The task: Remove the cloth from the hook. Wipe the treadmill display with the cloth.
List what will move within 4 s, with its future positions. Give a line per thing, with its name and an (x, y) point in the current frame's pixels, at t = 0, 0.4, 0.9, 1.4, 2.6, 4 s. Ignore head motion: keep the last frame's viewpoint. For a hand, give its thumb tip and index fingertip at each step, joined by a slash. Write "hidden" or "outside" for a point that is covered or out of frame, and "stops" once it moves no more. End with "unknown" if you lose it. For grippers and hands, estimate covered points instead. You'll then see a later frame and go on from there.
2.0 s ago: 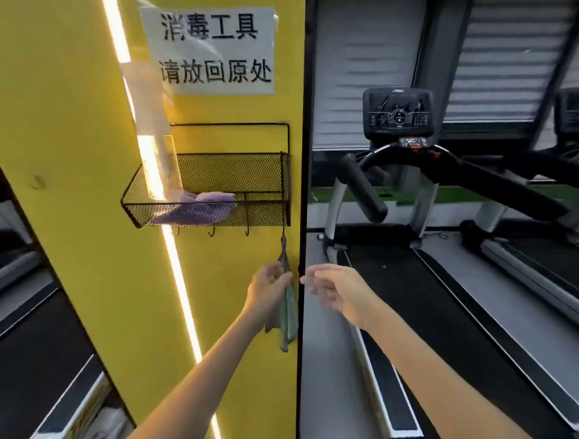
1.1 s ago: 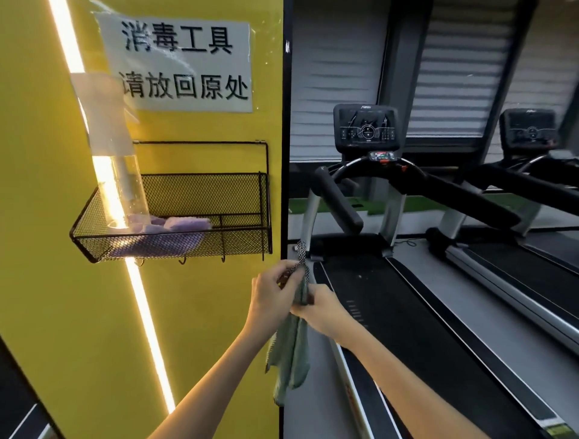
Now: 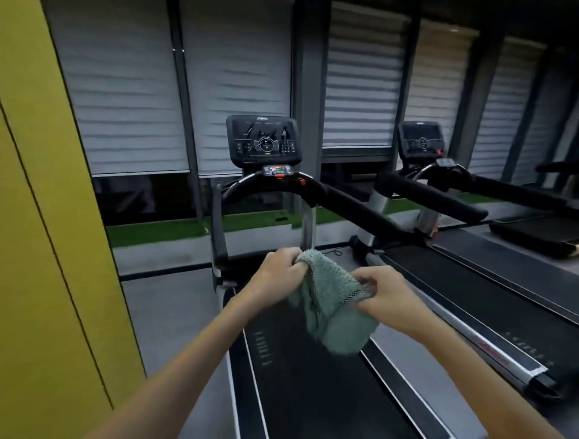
green cleaning cloth: (333, 303) (340, 237) (336, 160) (330, 135) (295, 129) (290, 128)
left hand: (305, 256)/(295, 272) (329, 240)/(331, 223) (321, 167)/(320, 154) (313, 140)/(307, 140) (283, 135)/(282, 134) (288, 133)/(287, 131)
right hand: (348, 305)/(339, 295) (363, 215)/(354, 214) (351, 164)/(344, 173) (337, 145)/(334, 140) (303, 130)/(304, 132) (291, 132)/(291, 128)

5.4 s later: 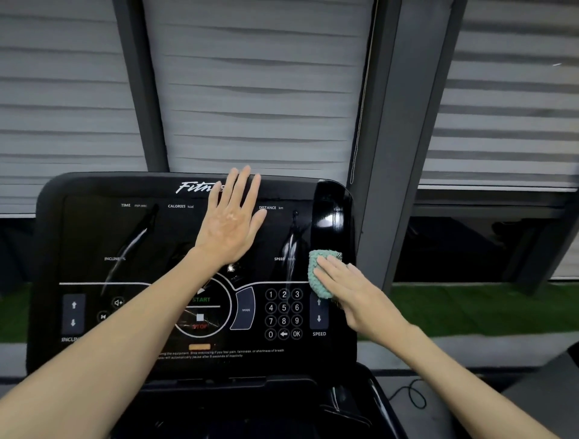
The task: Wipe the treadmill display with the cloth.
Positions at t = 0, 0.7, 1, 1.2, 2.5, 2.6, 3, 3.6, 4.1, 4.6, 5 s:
green cleaning cloth: (323, 272) (324, 293) (322, 343) (324, 277) (327, 308) (332, 260) (323, 197) (315, 360) (313, 187) (306, 346) (307, 269)
right hand: (347, 297)/(318, 267) (351, 326)/(319, 287) (356, 377)/(316, 335) (355, 309)/(321, 273) (361, 343)/(323, 303) (362, 290)/(329, 257) (344, 218)/(321, 190) (351, 397)/(310, 357) (343, 201)/(314, 171) (346, 379)/(299, 342) (355, 308)/(306, 270)

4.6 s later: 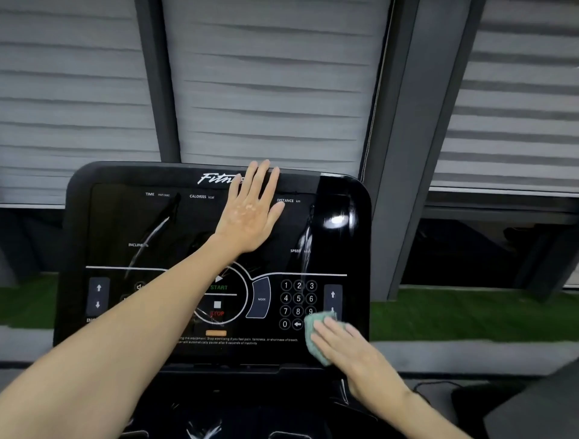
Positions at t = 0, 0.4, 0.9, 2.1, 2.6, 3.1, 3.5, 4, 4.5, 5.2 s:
green cleaning cloth: (318, 337) (321, 261) (316, 200) (295, 229) (290, 330) (295, 185) (289, 342) (290, 203) (275, 295) (282, 190)
left hand: (279, 202)/(270, 170) (273, 199)/(271, 170) (250, 196)/(238, 166) (249, 198)/(238, 166) (250, 198)/(239, 165) (249, 197)/(239, 164) (247, 197)/(239, 165) (228, 189)/(227, 158) (203, 183)/(202, 163) (186, 186)/(181, 160)
right hand: (357, 370)/(312, 332) (368, 301)/(320, 262) (353, 231)/(317, 197) (338, 257)/(296, 227) (337, 344)/(285, 332) (330, 210)/(293, 178) (333, 371)/(286, 337) (335, 231)/(287, 198) (316, 318)/(271, 289) (322, 209)/(286, 183)

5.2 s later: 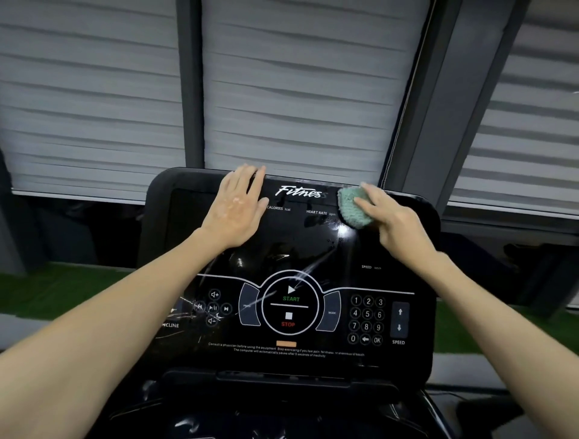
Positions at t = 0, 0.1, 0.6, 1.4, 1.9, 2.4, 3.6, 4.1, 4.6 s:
green cleaning cloth: (354, 206) (351, 204) (320, 361) (317, 260) (306, 325) (310, 219) (278, 264) (269, 303) (266, 230)
left hand: (265, 197)/(256, 171) (264, 198)/(257, 170) (263, 198)/(256, 172) (263, 201)/(257, 173) (260, 202)/(258, 169) (249, 209)/(251, 178) (250, 209)/(251, 178) (249, 209)/(251, 178) (230, 205)/(233, 173)
right hand: (394, 228)/(358, 200) (391, 230)/(355, 198) (353, 371)/(317, 352) (354, 282)/(321, 252) (326, 326)/(304, 317) (351, 247)/(317, 216) (314, 280)/(282, 263) (292, 306)/(268, 301) (306, 249)/(274, 226)

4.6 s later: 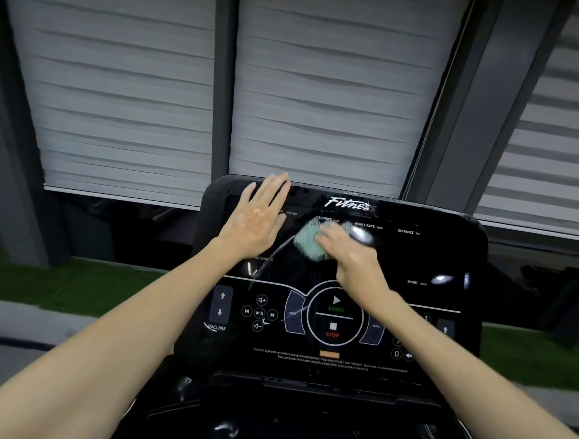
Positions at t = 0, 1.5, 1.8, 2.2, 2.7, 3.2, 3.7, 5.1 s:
green cleaning cloth: (313, 240) (278, 363) (302, 225) (281, 304) (286, 325) (315, 241) (315, 202) (278, 343)
left hand: (280, 213)/(284, 183) (277, 218)/(279, 185) (277, 218)/(279, 186) (276, 218)/(278, 186) (301, 238)/(303, 235) (314, 233)/(312, 227) (301, 196)/(318, 188) (270, 344)/(282, 337)
right hand: (352, 261)/(322, 236) (307, 374)/(276, 364) (341, 247)/(309, 222) (318, 320)/(284, 302) (303, 322)/(288, 309) (360, 241)/(360, 219) (363, 211)/(370, 195) (355, 226)/(371, 199)

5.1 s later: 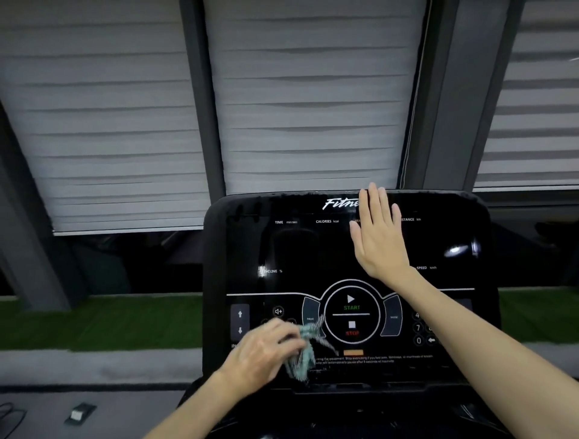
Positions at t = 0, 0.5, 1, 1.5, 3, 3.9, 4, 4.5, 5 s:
green cleaning cloth: (301, 350) (299, 238) (288, 357) (279, 225) (246, 328) (240, 294) (238, 296) (240, 227) (237, 267)
left hand: (294, 352)/(304, 343) (288, 238)/(297, 230) (270, 363)/(290, 357) (268, 220)/(278, 216) (233, 331)/(246, 323) (230, 294)/(241, 287) (230, 295)/(240, 289) (226, 225)/(237, 219) (224, 267)/(234, 261)
right hand: (355, 223)/(366, 194) (355, 226)/(365, 195) (355, 228)/(365, 197) (356, 228)/(365, 196) (356, 235)/(365, 200) (356, 239)/(365, 202) stops

